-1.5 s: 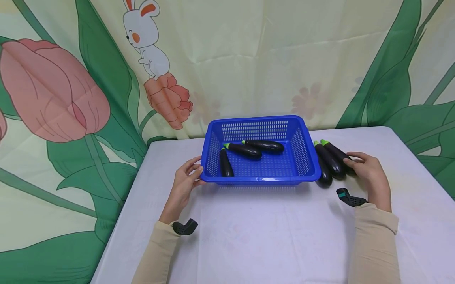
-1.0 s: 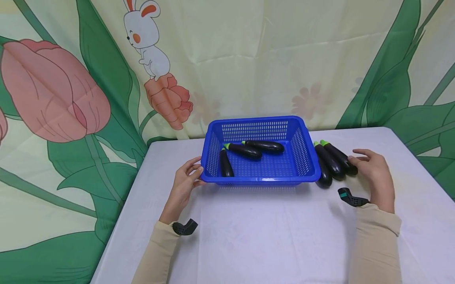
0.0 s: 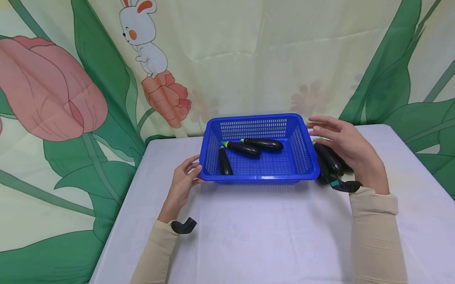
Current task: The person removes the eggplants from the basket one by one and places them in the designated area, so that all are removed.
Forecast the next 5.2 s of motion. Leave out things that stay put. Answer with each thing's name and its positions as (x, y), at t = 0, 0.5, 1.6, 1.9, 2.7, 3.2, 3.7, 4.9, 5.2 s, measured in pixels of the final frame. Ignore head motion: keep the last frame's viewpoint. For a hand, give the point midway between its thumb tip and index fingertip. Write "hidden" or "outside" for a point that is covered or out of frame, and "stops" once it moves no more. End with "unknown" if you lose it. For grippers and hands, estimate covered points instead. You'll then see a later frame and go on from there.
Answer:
dark purple eggplant with green stem: (264, 144) (264, 144) (264, 144) (263, 144) (264, 144) (263, 141) (266, 136) (305, 136) (313, 136)
right hand: (315, 125) (287, 121) (273, 140) (271, 142) (272, 144) (272, 142) (277, 139) (316, 141) (324, 140)

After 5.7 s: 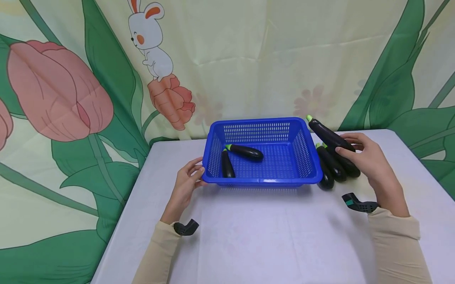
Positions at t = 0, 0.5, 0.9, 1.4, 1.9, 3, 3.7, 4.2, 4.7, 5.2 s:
dark purple eggplant with green stem: (331, 136) (347, 138) (354, 140) (354, 149) (352, 153) stops
right hand: (344, 141) (360, 140) (366, 144) (366, 153) (363, 154) (367, 155) (370, 151) (357, 141) (335, 140) (310, 144)

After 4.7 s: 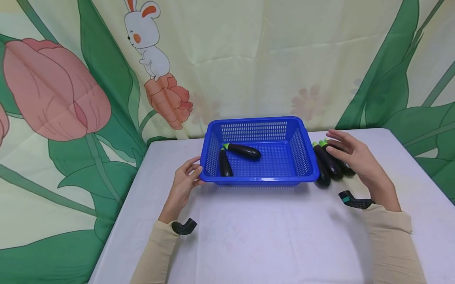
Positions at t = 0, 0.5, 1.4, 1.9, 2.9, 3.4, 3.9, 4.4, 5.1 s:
right hand: (332, 139) (307, 142) (267, 150) (247, 155) (229, 166) (227, 170) (228, 170) (231, 168) (233, 157)

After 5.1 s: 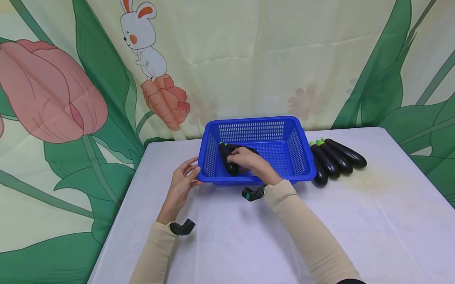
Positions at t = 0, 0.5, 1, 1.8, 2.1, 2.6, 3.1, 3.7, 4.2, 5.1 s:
dark purple eggplant with green stem: (228, 159) (232, 155) (237, 155) (251, 154) (258, 145) (276, 136) (312, 127) (350, 130) (368, 139) (362, 146)
right hand: (231, 158) (236, 154) (243, 153) (258, 153) (266, 148) (285, 137) (322, 127) (360, 129) (377, 140) (374, 146)

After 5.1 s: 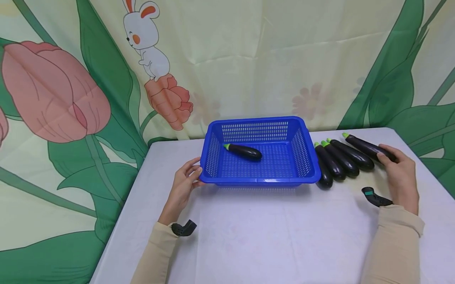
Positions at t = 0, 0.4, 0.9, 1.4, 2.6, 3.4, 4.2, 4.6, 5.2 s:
dark purple eggplant with green stem: (369, 148) (363, 148) (357, 149) (355, 149) (359, 149) stops
right hand: (383, 147) (380, 147) (376, 147) (374, 146) (382, 139) (351, 126) (301, 132) (279, 137) (257, 148)

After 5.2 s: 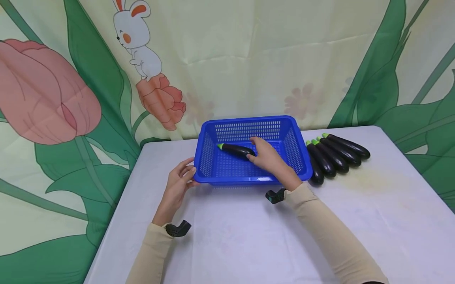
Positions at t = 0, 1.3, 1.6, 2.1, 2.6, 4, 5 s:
dark purple eggplant with green stem: (237, 151) (237, 151) (238, 151) (241, 149) (242, 151) (257, 145) (286, 133)
right hand: (251, 148) (250, 155) (251, 154) (252, 153) (253, 152) (273, 147) (305, 135)

